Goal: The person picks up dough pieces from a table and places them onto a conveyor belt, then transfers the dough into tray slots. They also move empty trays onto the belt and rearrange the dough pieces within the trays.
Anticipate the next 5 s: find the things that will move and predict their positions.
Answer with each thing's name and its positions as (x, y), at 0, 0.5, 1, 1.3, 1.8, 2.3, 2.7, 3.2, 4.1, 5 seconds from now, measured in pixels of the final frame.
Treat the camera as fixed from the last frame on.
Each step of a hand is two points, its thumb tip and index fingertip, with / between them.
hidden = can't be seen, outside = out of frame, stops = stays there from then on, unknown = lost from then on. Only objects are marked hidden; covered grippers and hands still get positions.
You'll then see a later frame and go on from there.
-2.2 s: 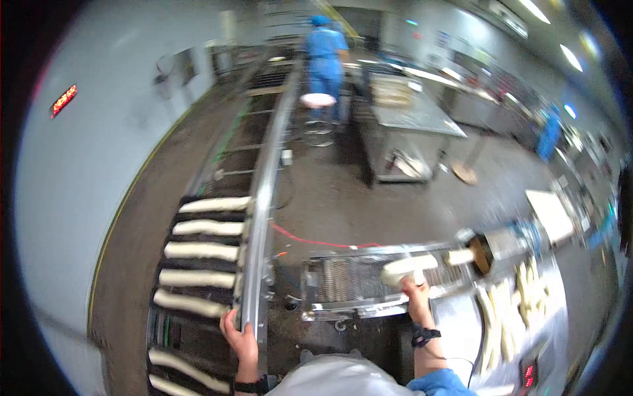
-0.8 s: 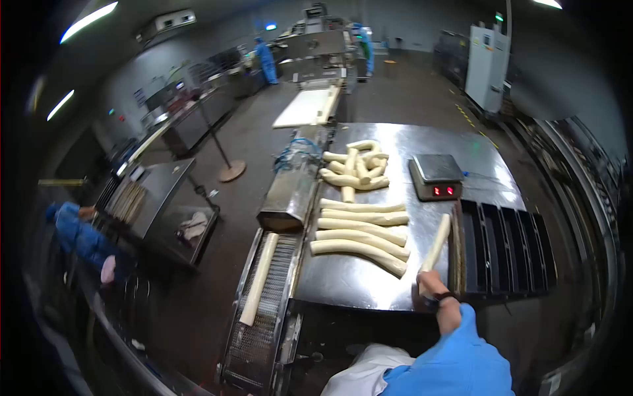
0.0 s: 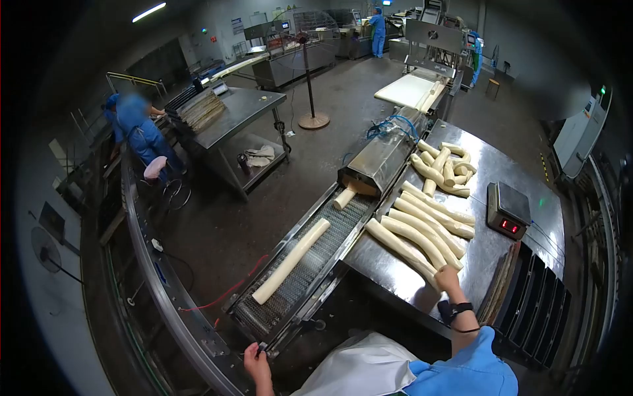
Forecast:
long dough log: (292, 260) (283, 274) (270, 297) (267, 307) (360, 253) (394, 244) (397, 243) (391, 254) stops
long dough log: (344, 197) (344, 197) (344, 197) (344, 197) (344, 197) (344, 197) (298, 253) (289, 282) (276, 322) outside
left hand: (263, 351)/(255, 343) (261, 315)/(251, 304) (263, 338)/(251, 333) (298, 333)/(295, 329) (323, 285)/(327, 270) (295, 308)/(286, 296) (270, 302)/(258, 289) (277, 324)/(266, 316) (284, 330)/(286, 319) unknown
right hand: (437, 274)/(439, 269) (433, 284)/(435, 271) (397, 293)/(391, 281) (367, 308)/(358, 296) (386, 276)/(390, 262) (397, 264)/(397, 244) (409, 258)/(419, 231) (423, 287)/(433, 256) (419, 293)/(422, 266) unknown

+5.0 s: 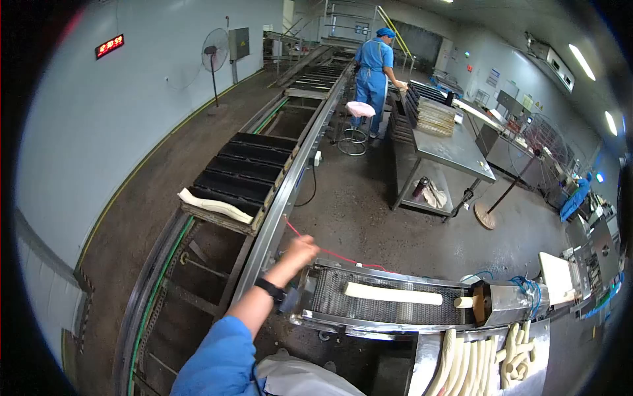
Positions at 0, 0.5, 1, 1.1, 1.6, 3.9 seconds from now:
long dough log: (394, 294) (366, 299) (324, 304) (309, 305) (166, 257) (140, 356)
bunch of dough logs: hidden hidden hidden (433, 340) (236, 200) (159, 310)

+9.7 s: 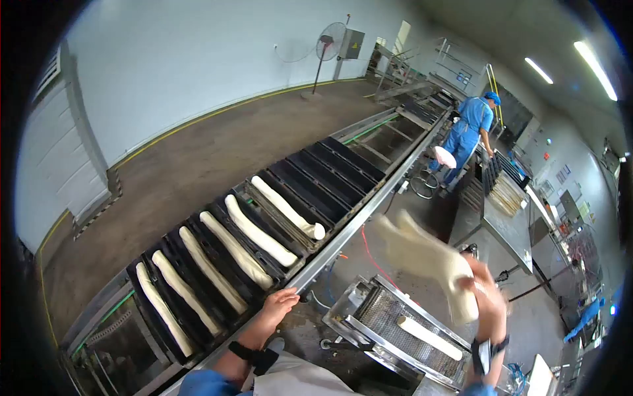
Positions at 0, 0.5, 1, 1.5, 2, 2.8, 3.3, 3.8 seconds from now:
long dough log: (287, 209) (287, 209) (295, 201) (297, 196) (293, 195) (338, 172) stops
bunch of dough logs: (430, 262) (320, 179) (320, 179) (320, 179) (320, 179) (364, 152) (403, 129) (403, 129)
long dough log: (430, 338) (430, 338) (417, 266) (396, 143) (347, 160) (347, 160) (346, 165) (344, 170)
left hand: (295, 299)/(297, 291) (286, 271)/(286, 265) (314, 239)/(311, 227) (320, 219)/(312, 214) (310, 226)/(302, 221) unknown
right hand: (459, 287)/(451, 270) (386, 267)/(388, 254) (395, 274)/(402, 274) (436, 159)/(432, 152) (425, 257)/(431, 249) unknown

